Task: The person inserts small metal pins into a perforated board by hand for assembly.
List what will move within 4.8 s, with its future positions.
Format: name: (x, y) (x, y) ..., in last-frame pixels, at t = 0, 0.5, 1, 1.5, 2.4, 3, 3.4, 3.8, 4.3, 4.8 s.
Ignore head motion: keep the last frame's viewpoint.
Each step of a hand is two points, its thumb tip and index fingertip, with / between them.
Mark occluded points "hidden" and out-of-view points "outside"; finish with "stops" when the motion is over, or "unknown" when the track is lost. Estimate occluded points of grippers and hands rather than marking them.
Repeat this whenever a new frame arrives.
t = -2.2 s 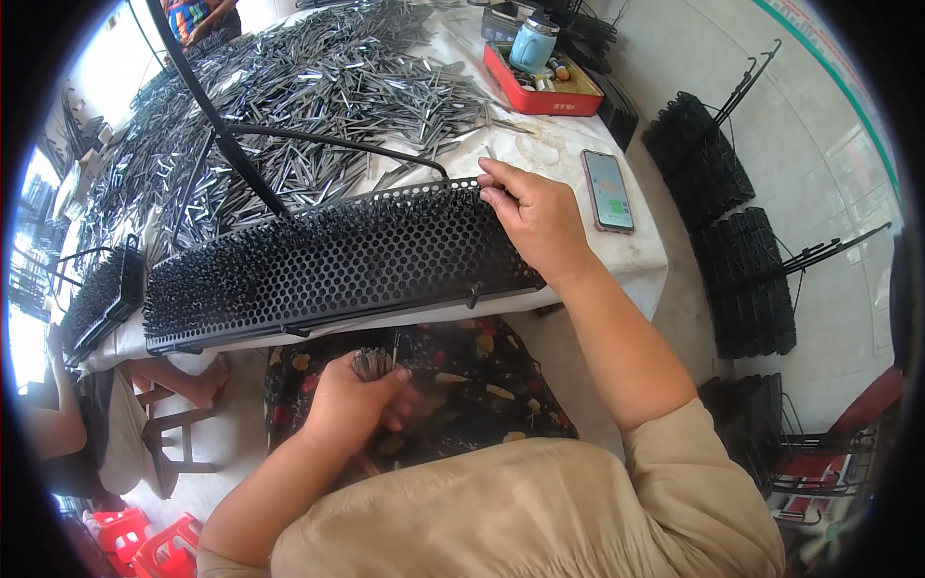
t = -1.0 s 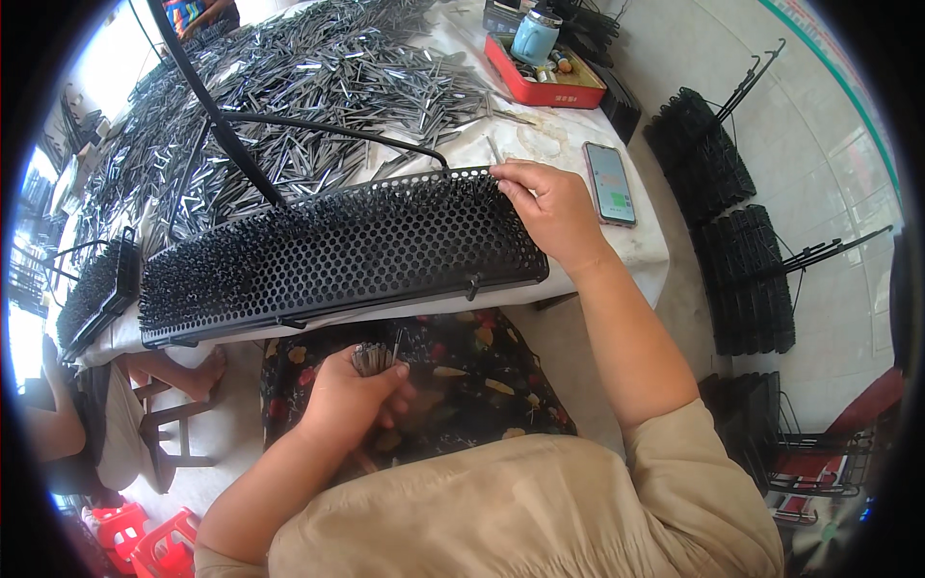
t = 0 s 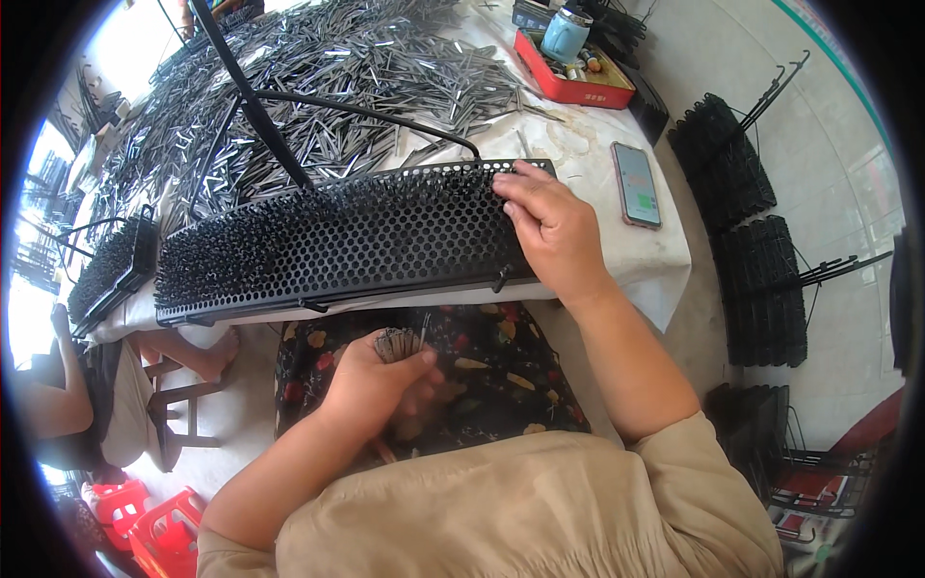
bundle of metal pins: (397, 345) (396, 343) (397, 346) (395, 335) (321, 336) (298, 344) (311, 336) (313, 336) stops
left hand: (426, 354)/(427, 358) (423, 352)/(423, 355) (429, 354)/(433, 348) (418, 351)/(425, 333) (356, 336)/(358, 317) (327, 350)/(335, 347) (337, 345)/(345, 344) unknown
right hand: (508, 208)/(501, 187) (518, 184)/(516, 173) (432, 322)/(431, 309) (566, 187)/(579, 172) (353, 325)/(351, 314) (315, 271)/(310, 263) (305, 213)/(297, 195) (306, 216)/(296, 194) (308, 215)/(299, 191) (311, 213)/(305, 189)

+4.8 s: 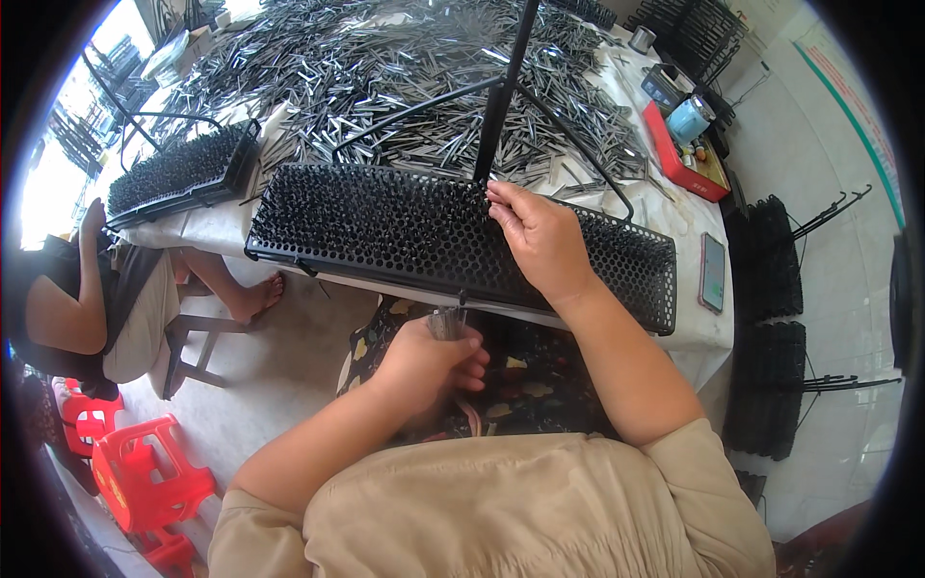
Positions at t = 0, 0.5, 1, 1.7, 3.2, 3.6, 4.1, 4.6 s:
right hand: (494, 210)/(494, 186) (494, 212)/(493, 185) (503, 192)/(501, 176) (501, 209)/(501, 195) (487, 204)/(494, 194) (500, 196)/(509, 186) (528, 213)/(537, 206) (477, 315)/(472, 299)

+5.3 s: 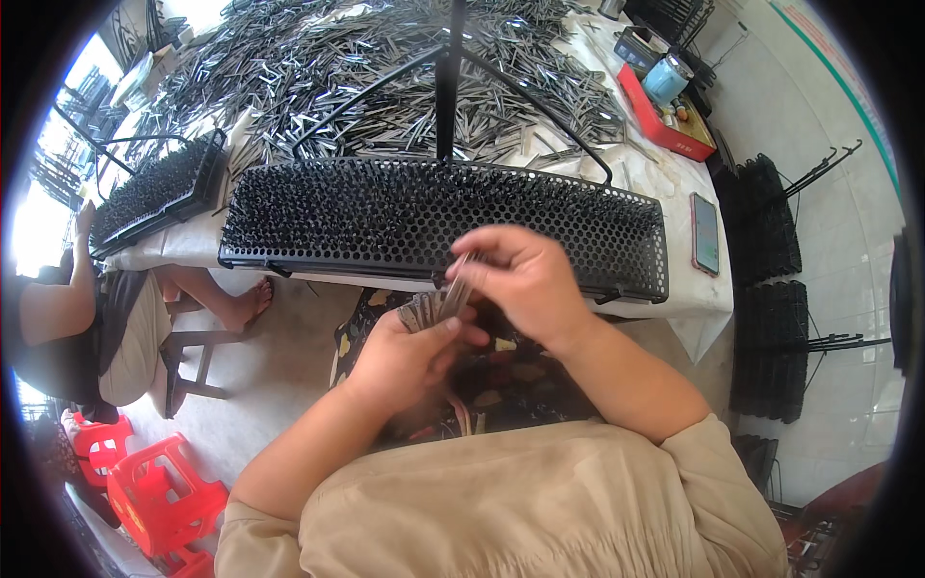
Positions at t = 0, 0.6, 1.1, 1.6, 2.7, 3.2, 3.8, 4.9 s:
bundle of metal pins: (425, 311) (421, 312) (420, 311) hidden hidden (423, 312) hidden (447, 321)
right hand: (467, 260)/(463, 241) (510, 186)/(514, 169) (510, 187)/(511, 168) (509, 186)/(510, 169) (517, 189)/(519, 169) (528, 185)/(529, 168) (540, 190)/(539, 174) (510, 245)/(515, 200)

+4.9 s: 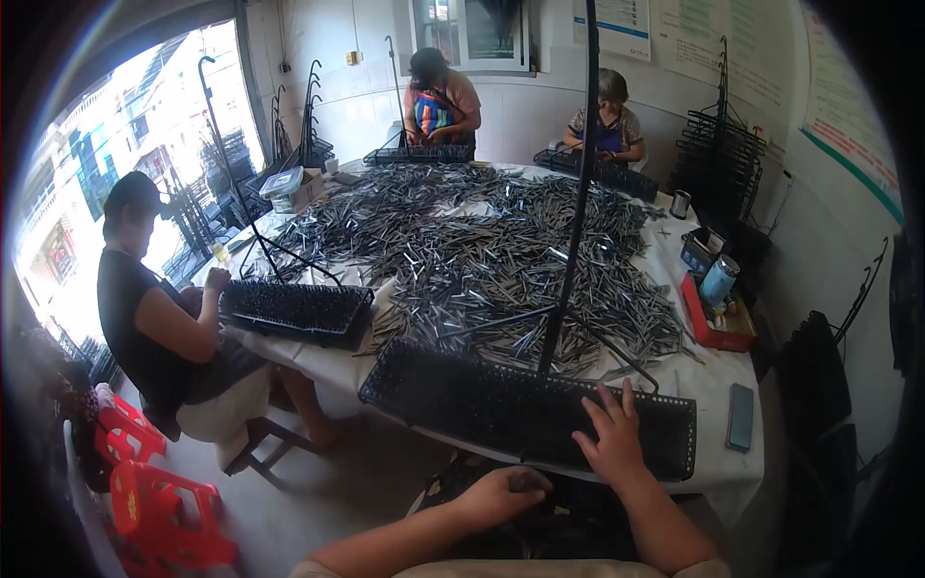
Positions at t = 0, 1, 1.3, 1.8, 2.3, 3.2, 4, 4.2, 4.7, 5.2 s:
left hand: (544, 499)/(547, 498) outside outside outside outside unknown
right hand: (580, 437)/(588, 405) (590, 434)/(588, 428) (628, 422)/(627, 411) (615, 426)/(619, 408) (597, 432)/(607, 414) (585, 431)/(596, 412) (611, 428)/(614, 417) (589, 425)/(595, 408) (536, 521)/(517, 504) (557, 474)/(547, 464)

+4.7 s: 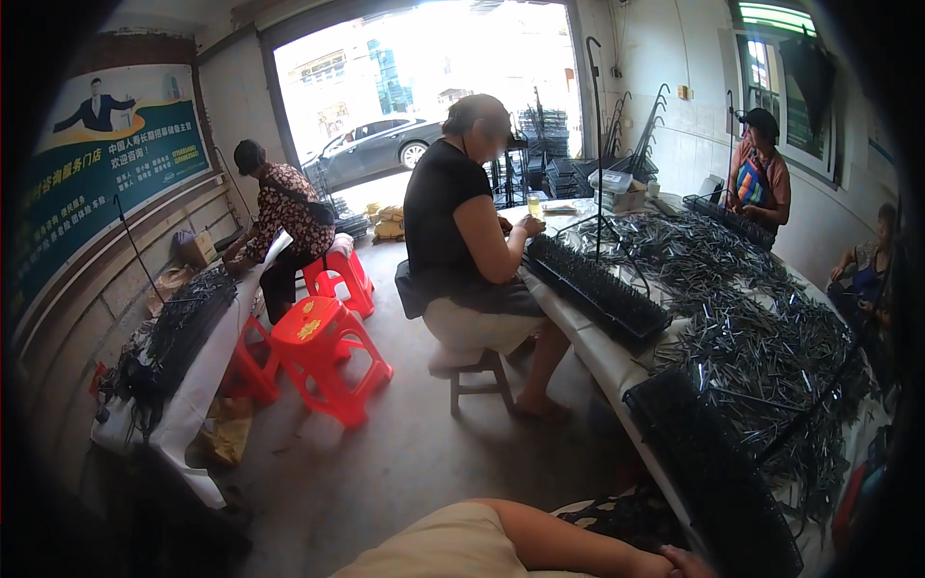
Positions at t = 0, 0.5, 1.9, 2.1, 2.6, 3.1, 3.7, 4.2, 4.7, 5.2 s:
bundle of metal pins: (694, 536) (694, 548) (693, 543) (692, 540) (691, 541) (695, 535) (701, 530) (727, 534) (713, 541) (712, 545)
small bunch of metal pins: hidden hidden (715, 548) (766, 539) (772, 533) (767, 529) hidden hidden hidden hidden
left hand: (701, 575)/(703, 577) (697, 565)/(697, 572) (698, 561)/(700, 564) (690, 561)/(689, 563) (688, 561)/(689, 563) (693, 554)/(693, 556) (701, 550)/(701, 552) (729, 551)/(731, 552) (716, 555)/(717, 561) (712, 563)/(717, 566)
right hand: (672, 571)/(672, 549) (707, 547)/(704, 536) (729, 539)/(737, 528) (774, 535)/(782, 528) (777, 536)/(781, 533) (769, 533)/(776, 526) (766, 538)/(774, 528) (755, 545)/(756, 541) (778, 535)/(787, 534) (728, 556)/(732, 550)

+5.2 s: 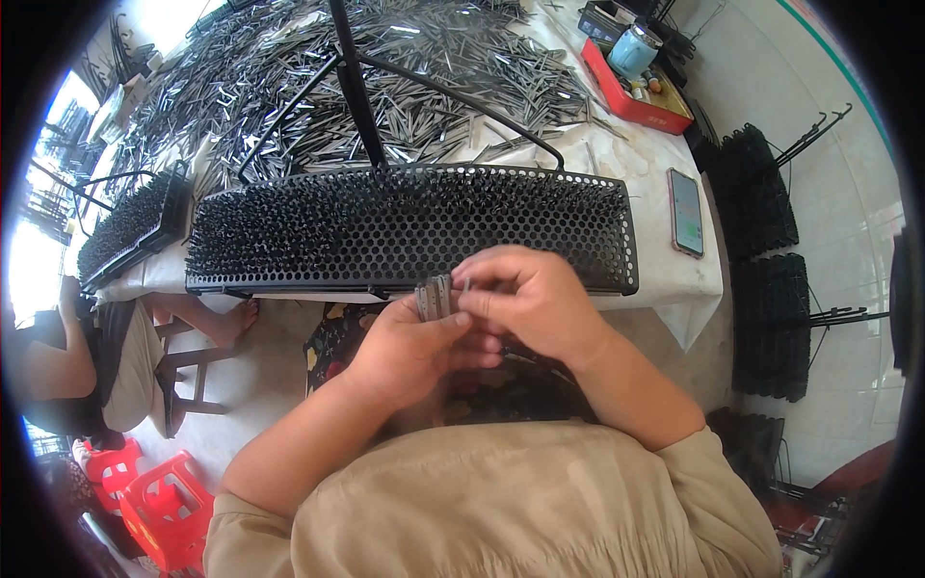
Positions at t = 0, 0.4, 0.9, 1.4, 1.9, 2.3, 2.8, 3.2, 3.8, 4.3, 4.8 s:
bundle of metal pins: (435, 298) (430, 293) (436, 295) (435, 294) (439, 296) (447, 302) (466, 315) (460, 317) (458, 313) (466, 317) (468, 314)
left hand: (463, 313)/(480, 303) (454, 304)/(468, 299) (455, 304)/(469, 299) (457, 305)/(469, 300) (459, 308)/(471, 303) (465, 316)/(479, 313) (478, 330)/(490, 325) (481, 333)/(491, 328) (475, 331)/(484, 323) (470, 327)/(495, 326) (477, 331)/(490, 327)
right hand: (474, 286)/(470, 274) (546, 190)/(559, 177) (533, 202)/(535, 192) (526, 225)/(529, 208) (534, 199)/(538, 193) (494, 263)/(489, 249) (490, 294)/(485, 280) (488, 307)/(486, 296) (554, 193)/(565, 187) (500, 278)/(497, 255) (507, 268)/(500, 262)

